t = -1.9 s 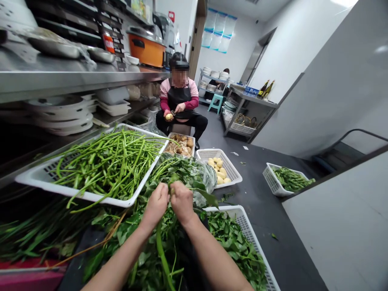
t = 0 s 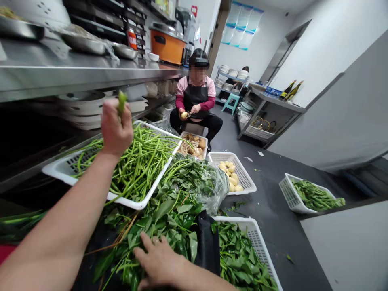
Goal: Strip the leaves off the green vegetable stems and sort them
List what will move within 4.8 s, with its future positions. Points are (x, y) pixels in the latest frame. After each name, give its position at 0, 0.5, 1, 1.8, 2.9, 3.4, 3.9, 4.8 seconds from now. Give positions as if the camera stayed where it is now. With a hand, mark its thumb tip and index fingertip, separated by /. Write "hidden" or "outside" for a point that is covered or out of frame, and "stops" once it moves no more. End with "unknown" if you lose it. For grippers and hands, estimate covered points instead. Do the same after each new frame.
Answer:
leafy green vegetable stem: hidden hidden hidden (202, 196) (192, 188) (190, 181) (190, 182) (156, 170)
left hand: (120, 111)/(121, 109) (135, 156)/(133, 154) (152, 169)/(150, 162) (193, 214)/(194, 208) (204, 221)/(201, 216) (203, 212)/(200, 204) (203, 207)/(197, 203) (164, 151)/(165, 152)
right hand: (133, 290)/(135, 248) (183, 179)/(181, 180) (170, 175)/(169, 177) (264, 192)/(254, 182) (284, 205)/(275, 207) outside/(255, 288) (199, 194)/(203, 182) (160, 206)/(162, 207)

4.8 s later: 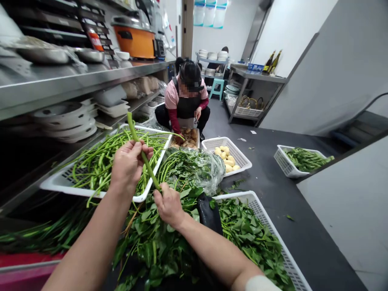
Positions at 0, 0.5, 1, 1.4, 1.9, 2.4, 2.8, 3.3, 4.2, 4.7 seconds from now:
leafy green vegetable stem: (147, 164) (116, 161) (89, 159) stops
leafy green vegetable stem: hidden hidden hidden (176, 159) (194, 172) (193, 179) (190, 179) (192, 170) (174, 195) (173, 198)
right hand: (154, 192)/(157, 193) (157, 228)/(162, 216) (173, 173)/(174, 175) (171, 173)/(173, 174) (212, 160)/(208, 161) (222, 155)/(216, 157) (208, 169)/(202, 169) (214, 175)/(210, 158) (176, 193)/(175, 198) (176, 187)/(173, 189)

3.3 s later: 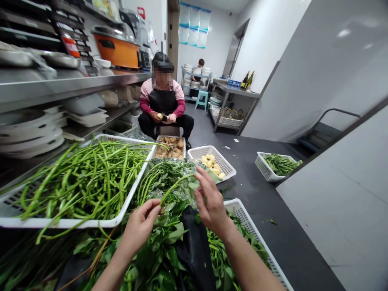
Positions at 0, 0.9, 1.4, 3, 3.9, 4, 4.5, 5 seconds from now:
leafy green vegetable stem: (175, 186) (154, 216) (153, 221) hidden hidden hidden hidden hidden
left hand: (163, 204)/(164, 203) (157, 190)/(158, 197) (149, 194)/(154, 198) (118, 192)/(117, 189) (163, 202)/(166, 198) (165, 203)/(167, 202) (160, 206)/(163, 204) (170, 199)/(173, 199)
right hand: (197, 192)/(193, 174) (156, 214)/(155, 220) (157, 206)/(154, 208) unknown

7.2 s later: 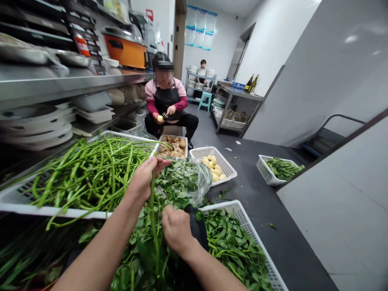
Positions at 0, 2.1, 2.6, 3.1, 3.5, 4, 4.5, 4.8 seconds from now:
leafy green vegetable stem: hidden hidden (161, 172) (166, 178) (172, 189) (182, 193) (181, 200) (184, 202)
left hand: (163, 158)/(165, 163) (90, 181)/(59, 178) (153, 182)/(153, 178) (164, 183)/(163, 191) (166, 195)/(163, 205) (179, 198)/(179, 204) (184, 207)/(185, 206) (163, 203)/(161, 201)
right hand: (169, 205)/(165, 214) (142, 184)/(143, 186) (153, 188)/(153, 194) (168, 200)/(165, 206) (180, 186)/(179, 189) (222, 190)/(219, 197) (182, 200)/(186, 207) (196, 194)/(197, 198)

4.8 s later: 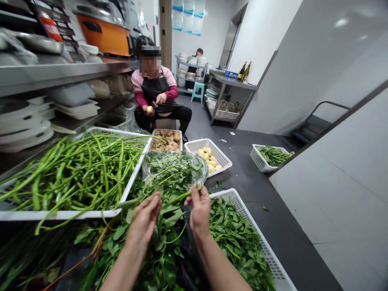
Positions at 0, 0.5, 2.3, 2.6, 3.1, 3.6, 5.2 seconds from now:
leafy green vegetable stem: (180, 196) (172, 191) hidden hidden hidden hidden hidden
leafy green vegetable stem: hidden hidden (153, 170) (153, 167) (175, 185) (183, 188) (188, 190)
left hand: (159, 199)/(157, 197) (165, 184)/(167, 190) (131, 205)/(133, 200) (139, 180)/(134, 172) (149, 185)/(150, 185) (166, 189)/(166, 184) (142, 203)/(137, 186)
right hand: (192, 187)/(193, 192) (179, 189)/(181, 194) (146, 172)/(147, 176) (137, 188)/(137, 191) (219, 180)/(212, 184) (203, 183)/(205, 191) (196, 161)/(196, 166)

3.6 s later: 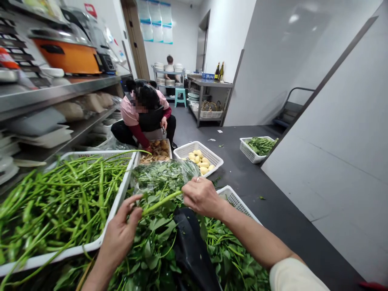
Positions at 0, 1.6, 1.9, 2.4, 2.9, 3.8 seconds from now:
leafy green vegetable stem: (162, 202) (165, 203) (152, 199) (145, 177) (149, 167) (163, 170)
left hand: (143, 207)/(146, 201) (122, 228)/(117, 210) (155, 207)/(160, 215) (135, 209)/(118, 190) (146, 223)/(149, 226) (133, 216)/(125, 202)
right hand: (182, 192)/(186, 200) (168, 172)/(172, 176) (139, 172)/(149, 179) (147, 136)/(148, 143) (159, 117)/(159, 126) (167, 111)/(166, 119)

